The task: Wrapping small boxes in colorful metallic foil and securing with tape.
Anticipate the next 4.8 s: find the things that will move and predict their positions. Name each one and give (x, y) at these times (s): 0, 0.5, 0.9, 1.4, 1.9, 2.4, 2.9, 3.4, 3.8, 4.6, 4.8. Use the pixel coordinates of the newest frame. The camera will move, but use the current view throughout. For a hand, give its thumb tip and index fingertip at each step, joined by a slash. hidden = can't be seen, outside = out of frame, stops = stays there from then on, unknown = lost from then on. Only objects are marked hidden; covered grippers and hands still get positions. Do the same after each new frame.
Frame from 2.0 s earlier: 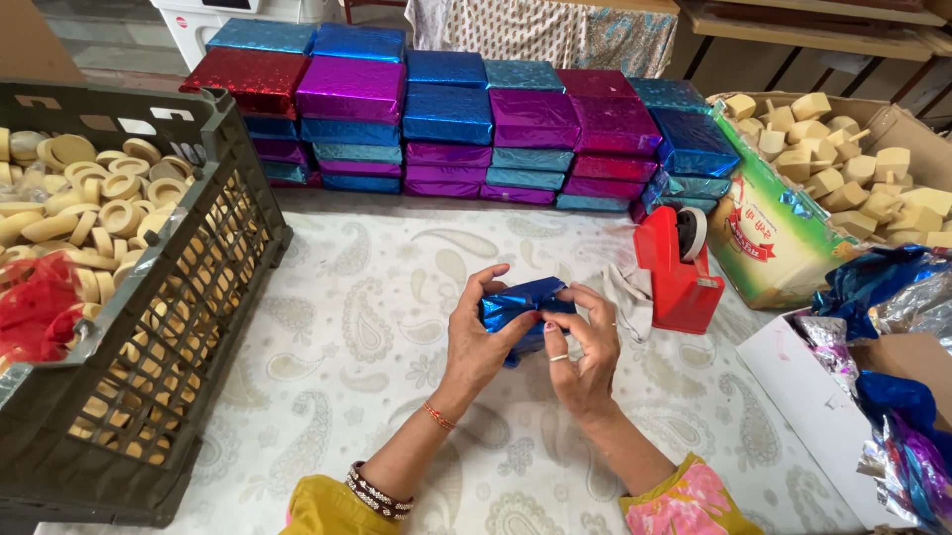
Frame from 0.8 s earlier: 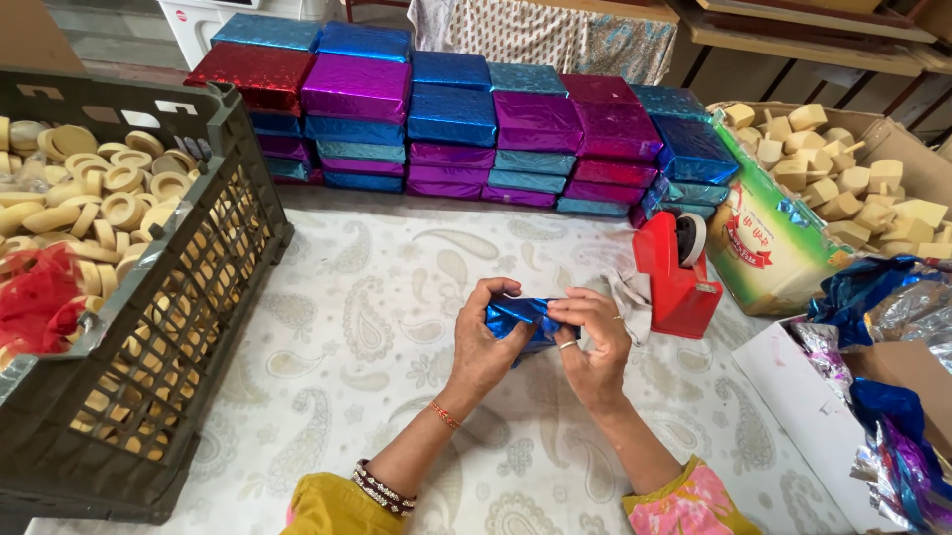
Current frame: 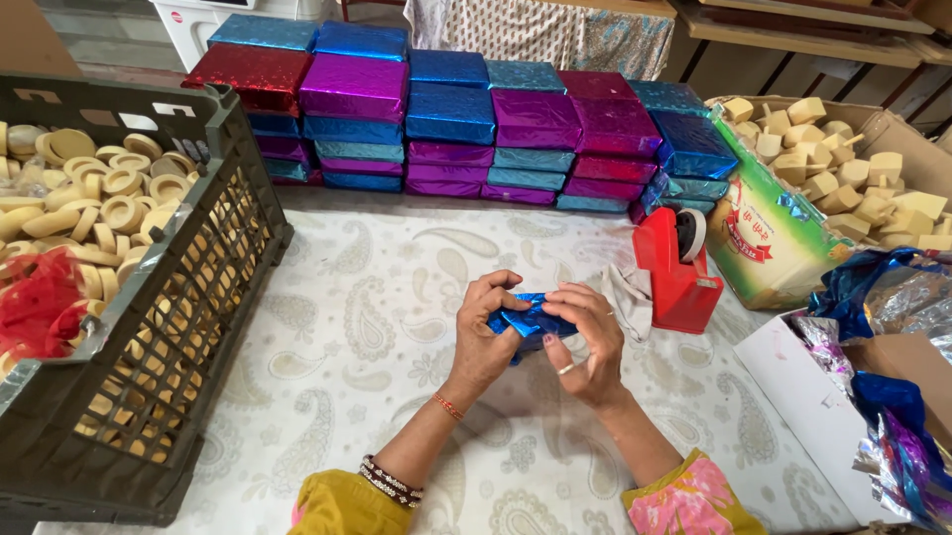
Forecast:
left hand: (519, 324)/(525, 307) (524, 318)/(529, 310) (524, 319)/(528, 309) (516, 321)/(525, 306) (521, 316)/(515, 286) (521, 318)/(519, 296) (518, 319)/(515, 302) (520, 315)/(513, 297) (522, 311)/(516, 291) (522, 314)/(524, 305) (525, 312)/(525, 302)
right hand: (548, 334)/(549, 307) (548, 329)/(551, 305) (553, 312)/(557, 308) (526, 331)/(534, 308) (528, 317)/(531, 308) (525, 315)/(534, 302) (542, 305)/(540, 291) (561, 319)/(552, 292) (544, 315)/(545, 291) (552, 313)/(553, 294) (554, 304)/(558, 294)

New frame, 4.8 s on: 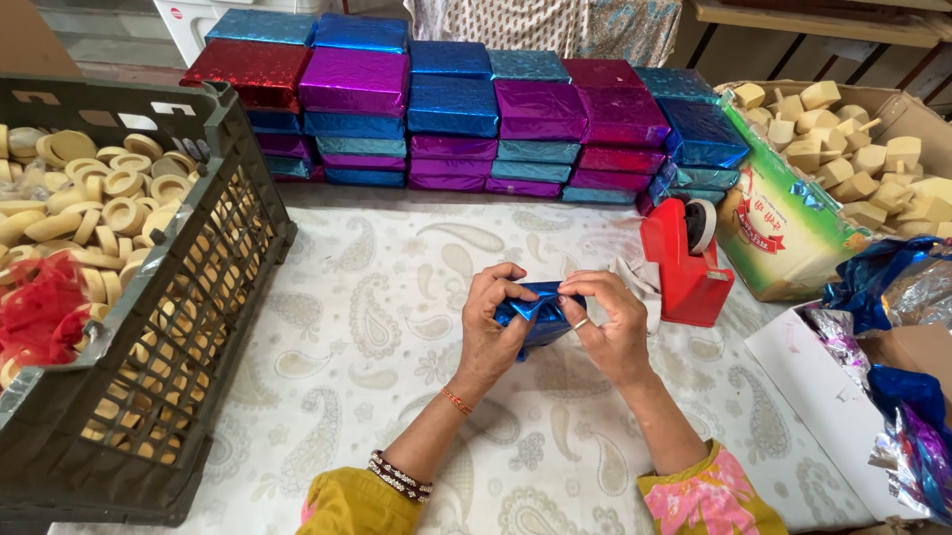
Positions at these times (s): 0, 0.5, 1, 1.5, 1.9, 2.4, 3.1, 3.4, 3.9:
right hand: (560, 301)/(564, 291) (551, 305)/(552, 296) (551, 314)/(550, 303) (545, 312)/(548, 296) (544, 308)/(550, 295) (542, 309)/(547, 299) (545, 313)/(553, 291) (548, 310)/(553, 295) (555, 303)/(558, 295)

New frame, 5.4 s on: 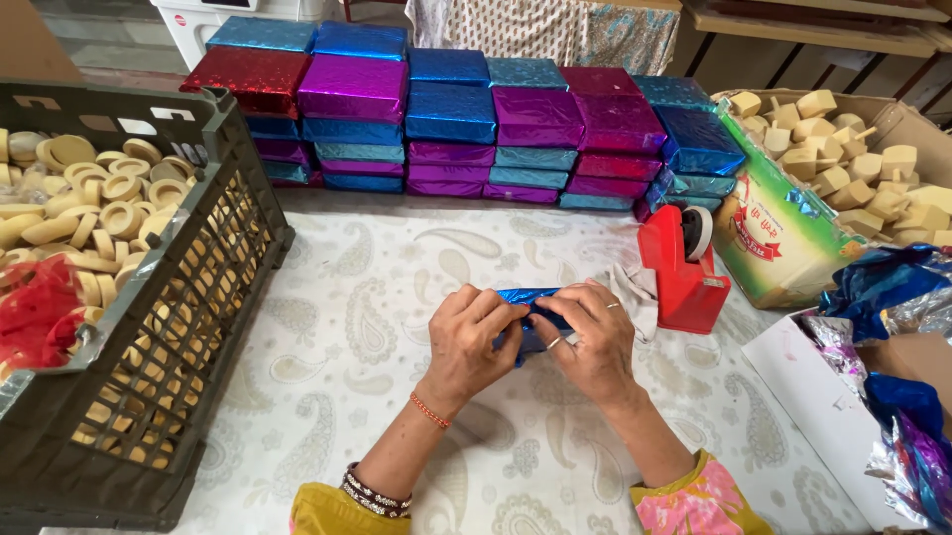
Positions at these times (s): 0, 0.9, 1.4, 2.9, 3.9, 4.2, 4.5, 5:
left hand: (511, 316)/(520, 312) (506, 318)/(519, 296) (508, 312)/(515, 295) (506, 312)/(513, 292) (505, 314)/(519, 294) (506, 312)/(516, 296) stops
right hand: (534, 317)/(544, 301) (544, 318)/(537, 308) (568, 309)/(558, 294) (588, 292)/(601, 265) (540, 311)/(537, 292) (579, 293)/(587, 272) (650, 269)/(659, 254) (689, 269)/(699, 255)

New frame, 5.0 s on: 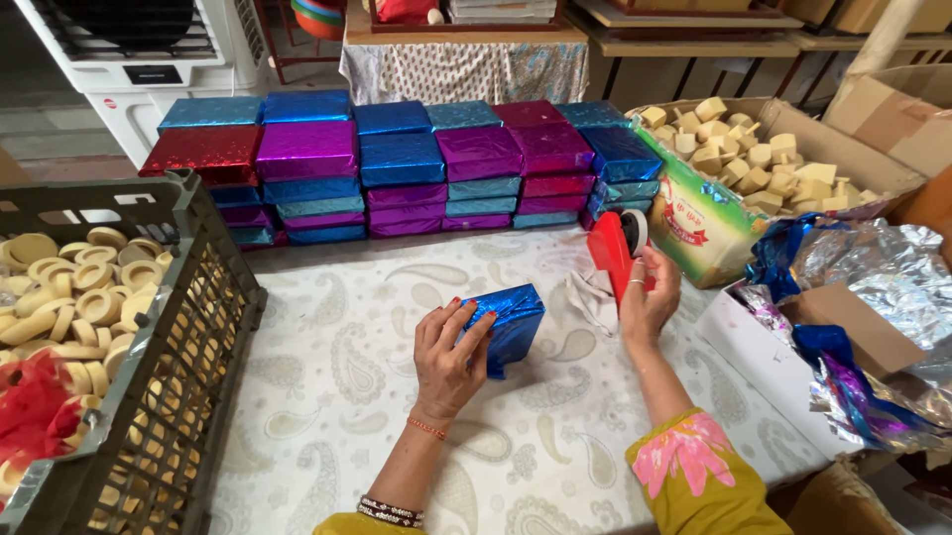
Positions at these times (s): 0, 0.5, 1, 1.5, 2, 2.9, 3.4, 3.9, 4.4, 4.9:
right hand: (637, 263)/(644, 250) (662, 256)/(667, 262) (651, 260)/(650, 264) (660, 256)/(659, 254) (661, 275)/(669, 264) (660, 277)/(658, 286) (658, 278)/(658, 286) (657, 291)/(655, 294) (670, 283)/(659, 295) (658, 289)/(655, 295)

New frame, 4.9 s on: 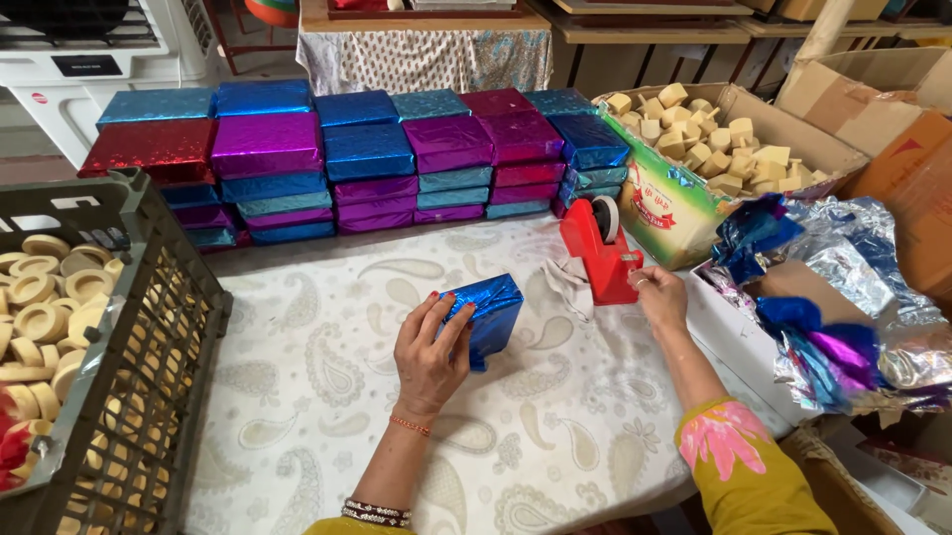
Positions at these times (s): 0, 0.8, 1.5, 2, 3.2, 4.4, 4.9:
blue foil-wrapped box: (483, 314) (482, 311) (483, 313) (486, 313) (490, 315) (448, 308) (462, 313)
left hand: (464, 323)/(470, 306) (473, 333)/(478, 310) (474, 339)/(480, 313) (476, 331)/(479, 311) (489, 336)/(443, 289) (412, 302)/(421, 292) (424, 304)/(438, 297)
right hand: (632, 274)/(630, 280) (507, 307)/(504, 314) (501, 311)/(516, 327) (520, 316)/(529, 313) (533, 302)/(525, 284) (525, 318)/(515, 294) (501, 352)/(497, 317)

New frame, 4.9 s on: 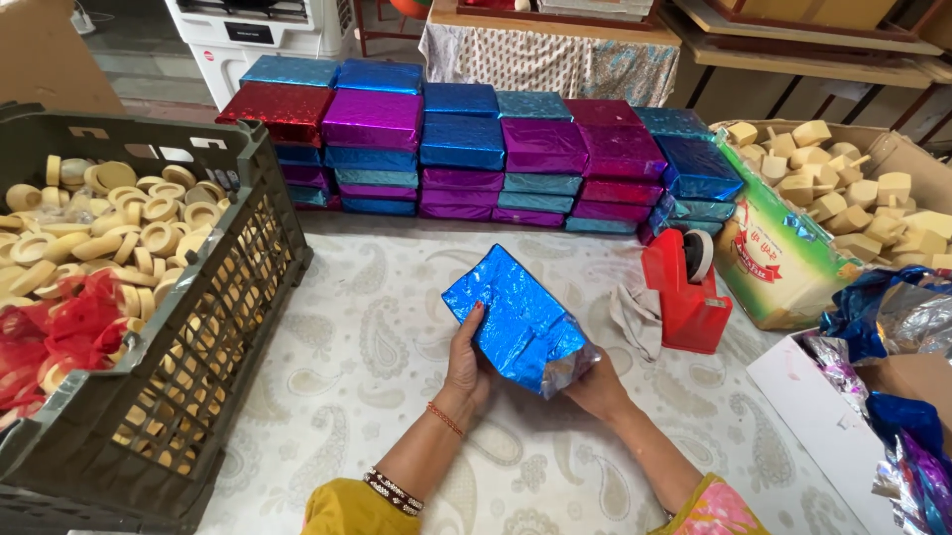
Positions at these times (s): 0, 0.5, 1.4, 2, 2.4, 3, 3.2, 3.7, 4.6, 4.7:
blue foil-wrapped box: (516, 321) (511, 301) (551, 311) (589, 287) (551, 328) (551, 337) (553, 342) (551, 354) stops
left hand: (480, 304)/(496, 300) (483, 312)/(476, 301) (552, 354)/(510, 318) (542, 341)/(493, 297) (540, 357)/(504, 293) (553, 363)/(518, 306) (548, 368)/(521, 310) (531, 372)/(523, 328) (538, 356)/(538, 337) (536, 353)/(535, 339)
right hand: (547, 371)/(551, 334) (561, 340)/(543, 343) (565, 352)/(537, 353) (614, 313)/(613, 296) (572, 348)/(589, 304) (562, 361)/(586, 303) (563, 366)/(587, 305) (558, 379)/(577, 313) stops

